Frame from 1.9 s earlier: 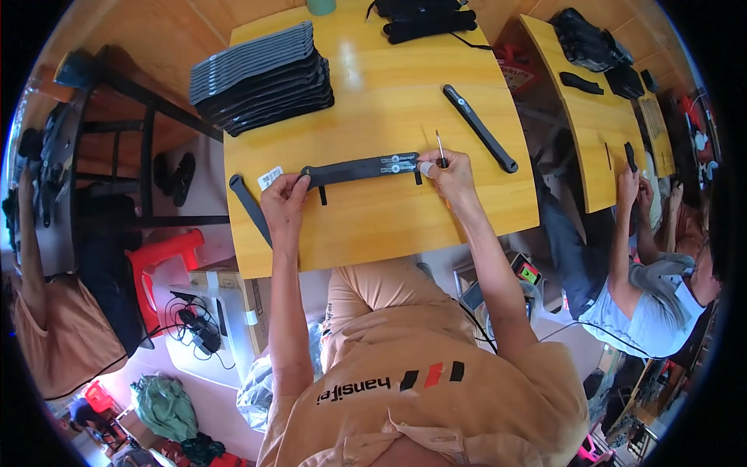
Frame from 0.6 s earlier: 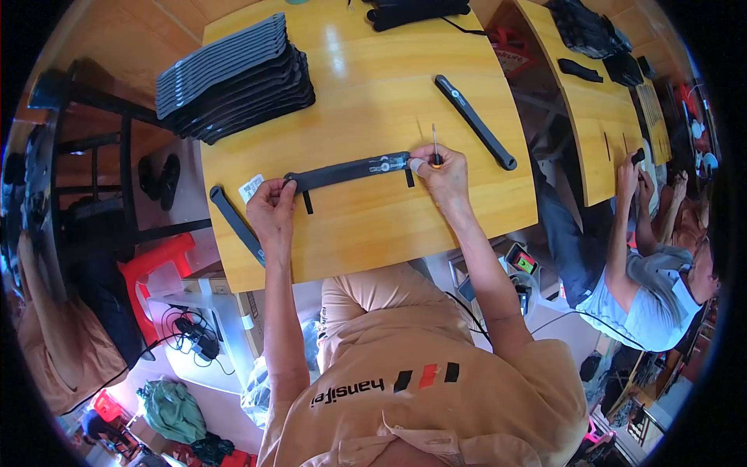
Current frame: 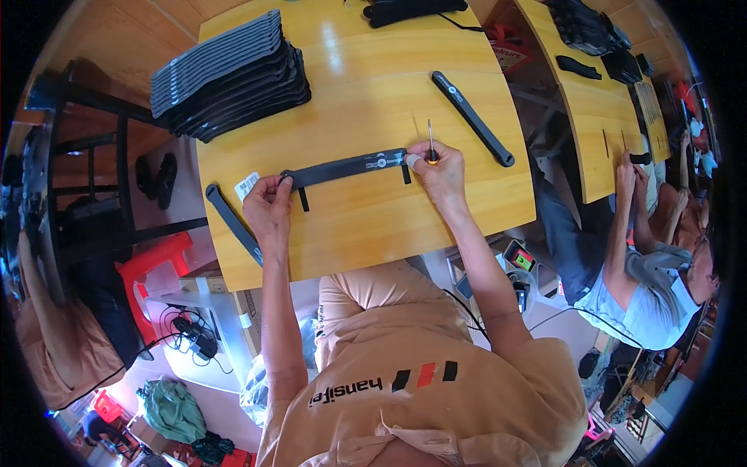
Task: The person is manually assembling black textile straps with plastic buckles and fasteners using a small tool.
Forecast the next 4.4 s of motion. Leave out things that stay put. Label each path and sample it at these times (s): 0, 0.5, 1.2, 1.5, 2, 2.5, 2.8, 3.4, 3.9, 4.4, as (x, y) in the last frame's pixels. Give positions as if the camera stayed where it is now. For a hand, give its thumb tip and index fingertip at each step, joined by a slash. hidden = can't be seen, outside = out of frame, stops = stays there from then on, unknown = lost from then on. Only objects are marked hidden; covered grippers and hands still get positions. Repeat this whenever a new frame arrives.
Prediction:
orange-handled awl: (432, 148) (430, 148) (427, 146) (425, 143) (421, 137) (451, 151) (441, 152) (439, 153) (452, 160) (370, 288)
bundle of black straps: (233, 224) (233, 224) (233, 224) (233, 224) (233, 224) (233, 224) (233, 224) (233, 224) (240, 231) (283, 256)
left hand: (288, 179)/(286, 181) (287, 179)/(285, 181) (287, 176)/(283, 179) (288, 173)/(284, 176) (287, 173)/(275, 173) (317, 173)/(307, 161) (391, 190)/(377, 157) (314, 199)/(284, 179) (252, 242)/(241, 245) (319, 278)/(315, 258)
right hand: (408, 158)/(411, 153) (409, 157)/(410, 153) (409, 154)/(409, 150) (409, 152)/(410, 151) (408, 148)/(408, 147) (446, 155)/(447, 153) (441, 161)/(445, 153) (441, 161)/(445, 156) (444, 163)/(446, 155) (342, 296)/(336, 270)

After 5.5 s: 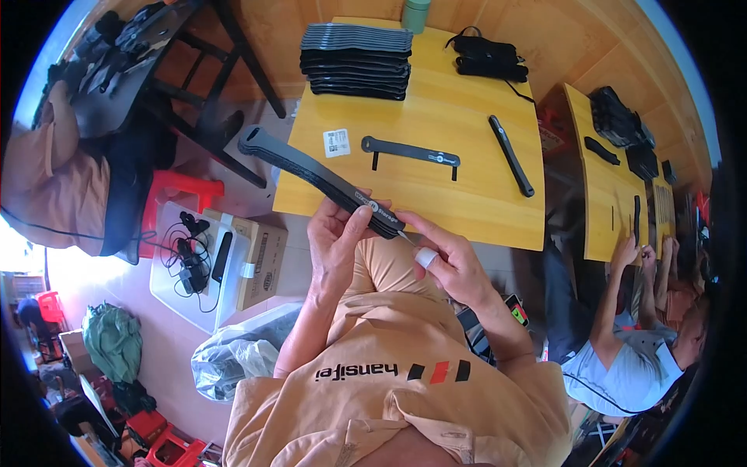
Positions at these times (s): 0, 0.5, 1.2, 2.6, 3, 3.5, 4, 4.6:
orange-handled awl: (420, 251) (433, 261) (434, 261) (426, 240) (427, 239) (442, 233) (426, 254) (431, 252)
bundle of black straps: (327, 181) (322, 183) (320, 188) (340, 166) (342, 160) (349, 169) (399, 180) (408, 202)
left hand: (365, 207)/(365, 192) (377, 212)/(369, 191) (379, 212)/(369, 193) (396, 216)/(390, 194) (395, 216)/(390, 193) (390, 220)/(390, 200) (405, 256)/(414, 234) (406, 262)/(416, 242)
right hand: (421, 255)/(403, 212) (426, 249)/(407, 213) (423, 242)/(405, 209) (427, 243)/(402, 210) (419, 239)/(400, 210) (422, 235)/(416, 219) (422, 263)/(421, 257) (420, 264)/(430, 274)

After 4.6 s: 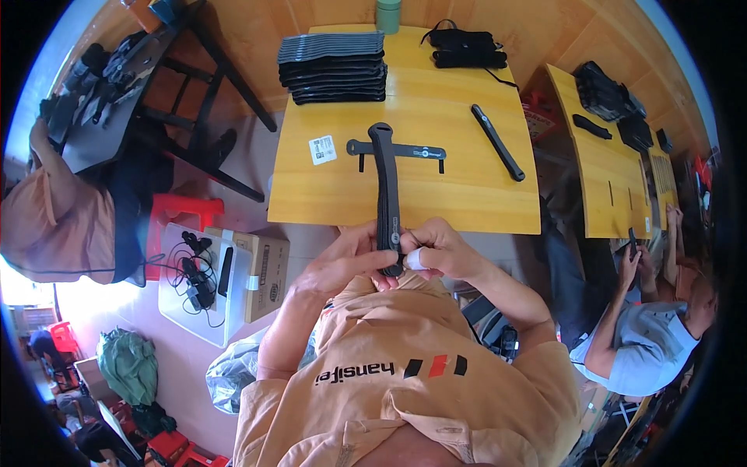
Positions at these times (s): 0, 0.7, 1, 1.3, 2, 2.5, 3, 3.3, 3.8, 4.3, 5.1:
orange-handled awl: (418, 245) (421, 245) (421, 237) (495, 207) (593, 161) (562, 180) (523, 201) (489, 219) (494, 211) (476, 184) (468, 165)
bundle of black straps: (389, 198) (390, 200) (385, 212) (394, 229) (280, 244) (310, 176) (304, 168) stops
black strap with logo: hidden hidden hidden hidden (570, 122) (510, 119) (469, 188) (429, 214) (413, 215) (401, 173) (397, 162)
left hand: (395, 258)/(404, 237) (400, 241)/(402, 253) (397, 255)/(399, 265) (393, 263)/(393, 281) (267, 287)/(271, 300) (320, 202)/(311, 196) (327, 199)/(314, 189) (431, 213)/(433, 210) (385, 220)/(385, 215) (354, 171)/(351, 167) (351, 154)/(349, 155)
right hand: (408, 258)/(420, 268) (400, 256)/(399, 256) (409, 255)/(414, 265) (407, 259)/(416, 270) (579, 142)/(582, 149) (554, 152)/(554, 139) (516, 191)/(513, 171) (468, 211)/(464, 190) (467, 205)/(466, 202) (454, 176)/(453, 174) (447, 166)/(449, 164)

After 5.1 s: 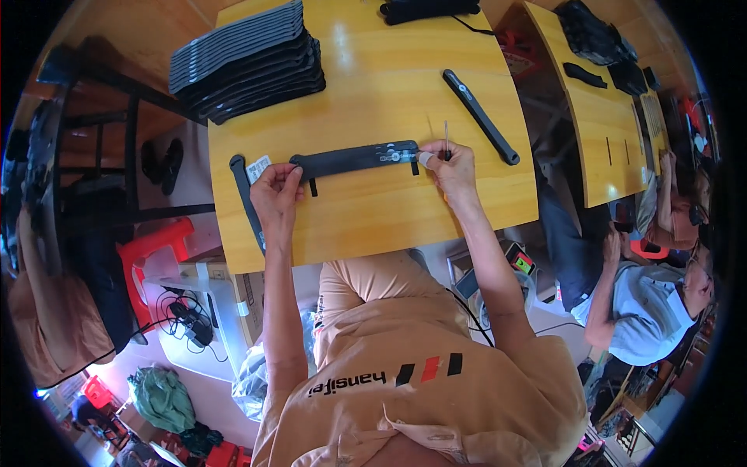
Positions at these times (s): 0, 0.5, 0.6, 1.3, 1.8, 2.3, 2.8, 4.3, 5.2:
orange-handled awl: (446, 151) (445, 151) (444, 150) (444, 151) (445, 149) (444, 149) (443, 149) (439, 146) (434, 135)

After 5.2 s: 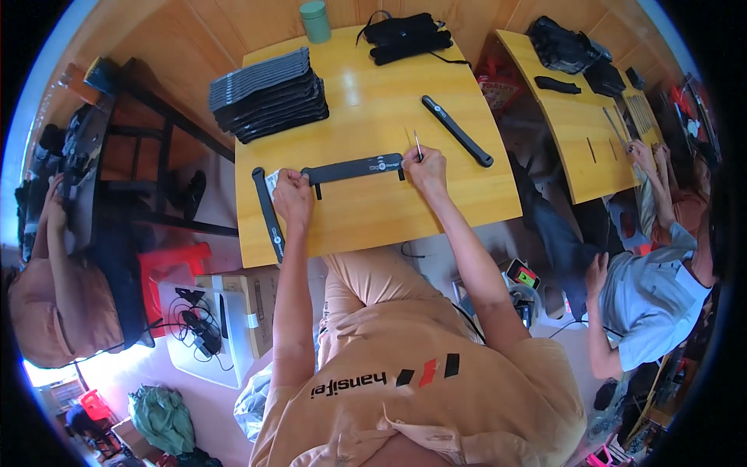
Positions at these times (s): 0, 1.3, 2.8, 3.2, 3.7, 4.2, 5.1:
orange-handled awl: (419, 153) (405, 171) hidden (377, 270) (381, 289) (374, 267) (386, 278)
bundle of black straps: (268, 215) (268, 215) (263, 231) (254, 234) (252, 245) (264, 226) (269, 224)
left hand: (304, 176)/(297, 179) (328, 193)/(296, 171) (304, 249)/(303, 233) (307, 252)/(298, 232) (318, 254)/(301, 236) (321, 246)/(309, 231) (338, 257)/(341, 259)
right hand: (406, 161)/(406, 161) (406, 180)/(404, 163) (370, 275)/(343, 241) (364, 277)/(341, 242) (364, 275)/(343, 236) (377, 269)/(343, 245) (372, 269)/(342, 250)

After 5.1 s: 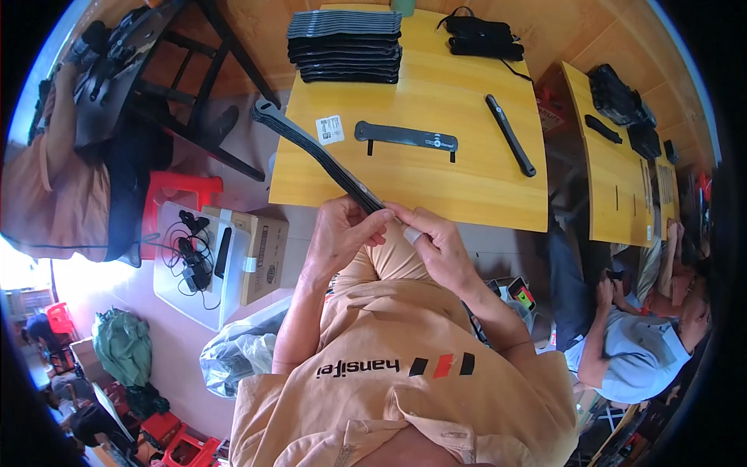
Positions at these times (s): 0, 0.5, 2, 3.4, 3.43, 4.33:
orange-handled awl: (427, 243) (432, 250) hidden hidden hidden (575, 228)
bundle of black straps: (323, 158) (339, 155) (402, 195) (407, 226) (409, 226) (288, 187)
left hand: (387, 209)/(385, 214) (381, 217)/(381, 230) (404, 261)/(400, 278) (395, 234)/(399, 252) (395, 239)/(398, 258) (283, 224)/(288, 235)
right hand: (413, 232)/(391, 205) (414, 237)/(391, 213) (420, 268)/(422, 270) (409, 260)/(413, 265) (413, 258)/(418, 266) (600, 196)/(590, 206)

